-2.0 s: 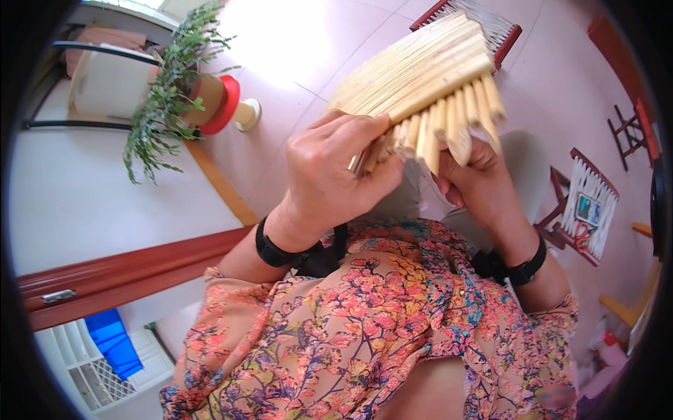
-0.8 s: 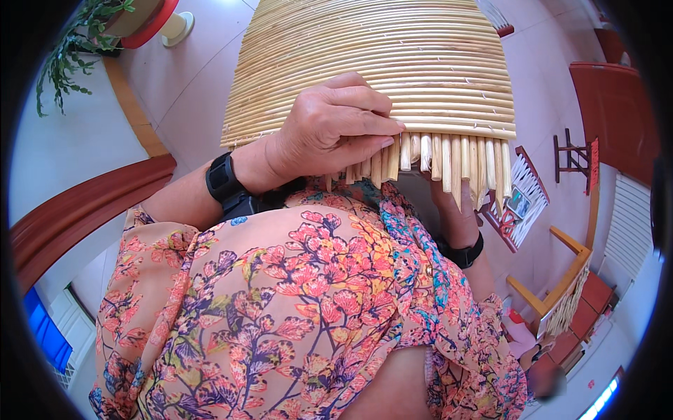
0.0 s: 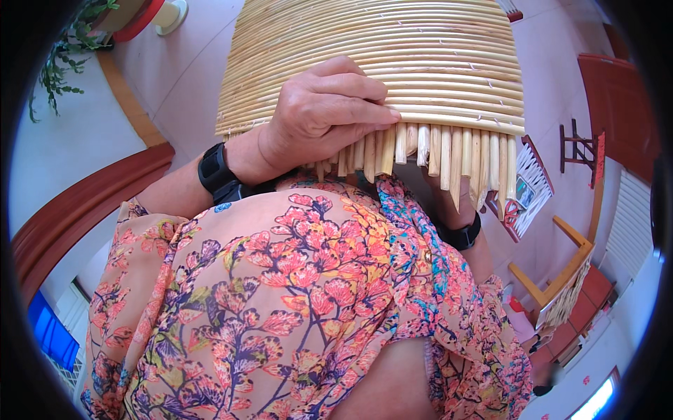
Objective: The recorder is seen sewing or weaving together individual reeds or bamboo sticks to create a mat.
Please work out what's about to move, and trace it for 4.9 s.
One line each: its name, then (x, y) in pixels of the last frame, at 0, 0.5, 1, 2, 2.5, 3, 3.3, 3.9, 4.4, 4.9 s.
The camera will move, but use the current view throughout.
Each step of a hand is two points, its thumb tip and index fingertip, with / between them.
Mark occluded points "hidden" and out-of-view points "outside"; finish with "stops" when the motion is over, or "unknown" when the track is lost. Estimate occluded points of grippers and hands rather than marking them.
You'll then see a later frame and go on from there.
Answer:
woven reed mat: (373, 63) (365, 63) (357, 62) (359, 65) (359, 67) (362, 71) (361, 71) (362, 59) (359, 57) (356, 59)

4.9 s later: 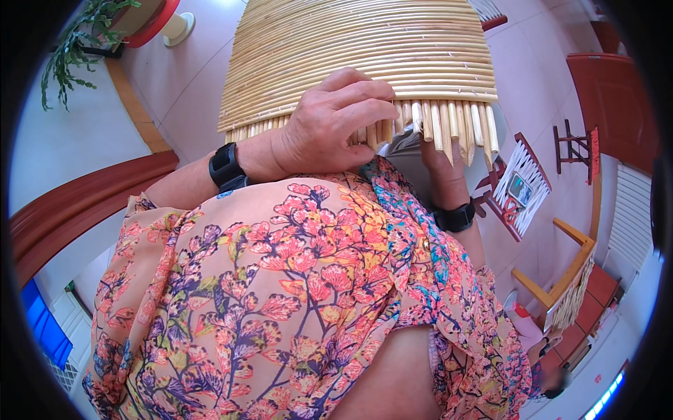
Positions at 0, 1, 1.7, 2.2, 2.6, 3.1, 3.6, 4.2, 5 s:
left hand: (365, 133)/(395, 110) (368, 137)/(390, 118) (367, 138)/(380, 117) (367, 135)/(377, 115) (369, 136)/(380, 114) (366, 135)/(377, 116) (366, 136)/(378, 113) (381, 140)/(388, 109) (383, 102)/(391, 55)
right hand: (414, 119)/(419, 95) (417, 124)/(421, 105) (419, 125)/(421, 105) (420, 122)/(422, 101) (418, 119)/(422, 99) (422, 119)/(428, 96) (417, 124)/(422, 100) (415, 124)/(418, 98) (402, 107)/(401, 87)

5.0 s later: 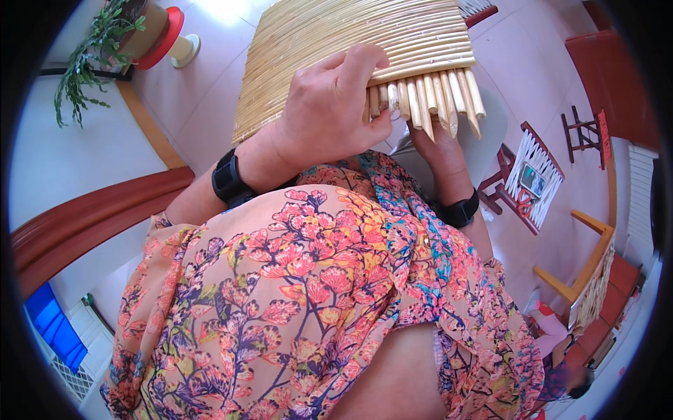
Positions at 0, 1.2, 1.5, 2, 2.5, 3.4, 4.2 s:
woven reed mat: (352, 55) (296, 2) (294, 3) (299, 3) outside outside outside
needle with white thread: hidden (291, 35) (285, 37) (293, 35) (267, 8) outside outside
left hand: (379, 103)/(379, 57) (258, 24)/outside (259, 25)/outside (266, 25)/outside outside outside outside
right hand: (402, 106)/(398, 87) (311, 46)/(300, 49) (304, 45)/(293, 49) (306, 41)/(298, 49) (290, 10)/(282, 19) outside/(269, 4) outside/(277, 3)

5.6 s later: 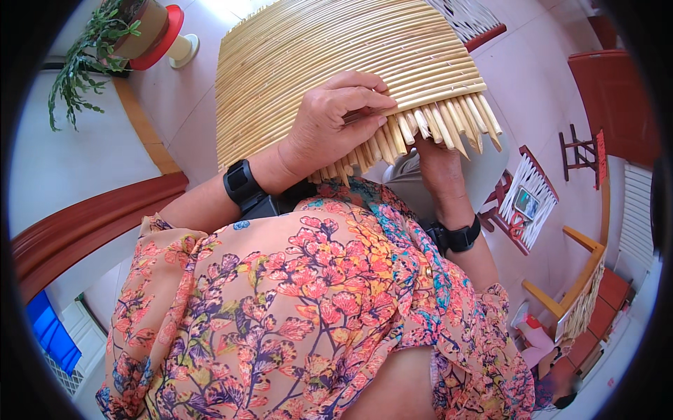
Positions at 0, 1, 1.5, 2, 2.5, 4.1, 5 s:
left hand: (376, 109)/(391, 100) (374, 109)/(391, 101) (375, 112)/(391, 105) (379, 115)/(397, 107) (374, 115)/(395, 107) (376, 121)/(398, 112) unknown
right hand: (409, 126)/(409, 123) (412, 125)/(414, 111) (404, 125)/(408, 105) (413, 133)/(413, 107) (411, 136)/(411, 127) (410, 140)/(405, 125) (404, 131)/(404, 118)

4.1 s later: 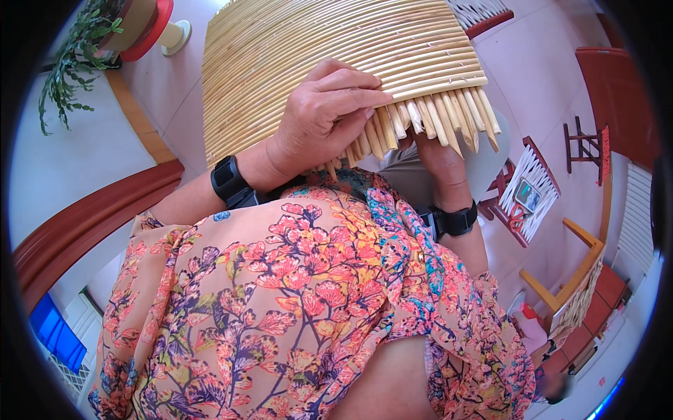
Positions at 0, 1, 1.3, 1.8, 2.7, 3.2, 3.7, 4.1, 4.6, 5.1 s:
woven reed mat: (336, 68) (334, 67) (333, 67) (337, 66) (362, 82) (374, 84) (372, 84) (374, 80) (379, 69) (375, 61)
right hand: (405, 125)/(400, 109) (399, 116)/(399, 102) (398, 120)/(397, 107) (398, 120)/(399, 106) (437, 176)/(429, 162) (434, 175)/(426, 161) (444, 171)/(424, 165) (427, 182)/(430, 163) (426, 168)/(419, 149) (429, 170)/(419, 150)

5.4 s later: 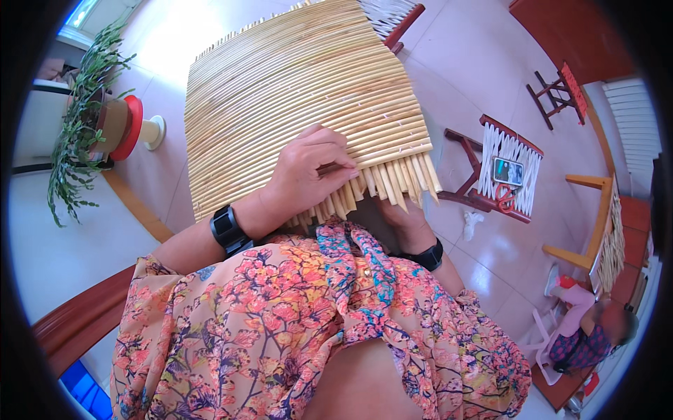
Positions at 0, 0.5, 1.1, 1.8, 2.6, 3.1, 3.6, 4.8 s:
woven reed mat: (300, 110) (291, 123) (295, 120) (294, 131) (291, 133) (291, 131) (291, 131) (303, 126)
needle with white thread: hidden hidden (379, 163) (374, 169) (421, 132) (510, 101) (596, 80) (416, 82)
left hand: (353, 168)/(349, 161) (349, 163)/(348, 143) (368, 156)/(375, 132) (366, 164)/(371, 140) (363, 166)/(367, 144) (363, 165)/(369, 147) (361, 161)/(369, 145) (304, 105)/(312, 90)
right hand: (372, 185)/(362, 168) (434, 181)/(422, 174) (387, 167)/(389, 156) (380, 167)/(384, 160) (428, 120)/(423, 115) unknown

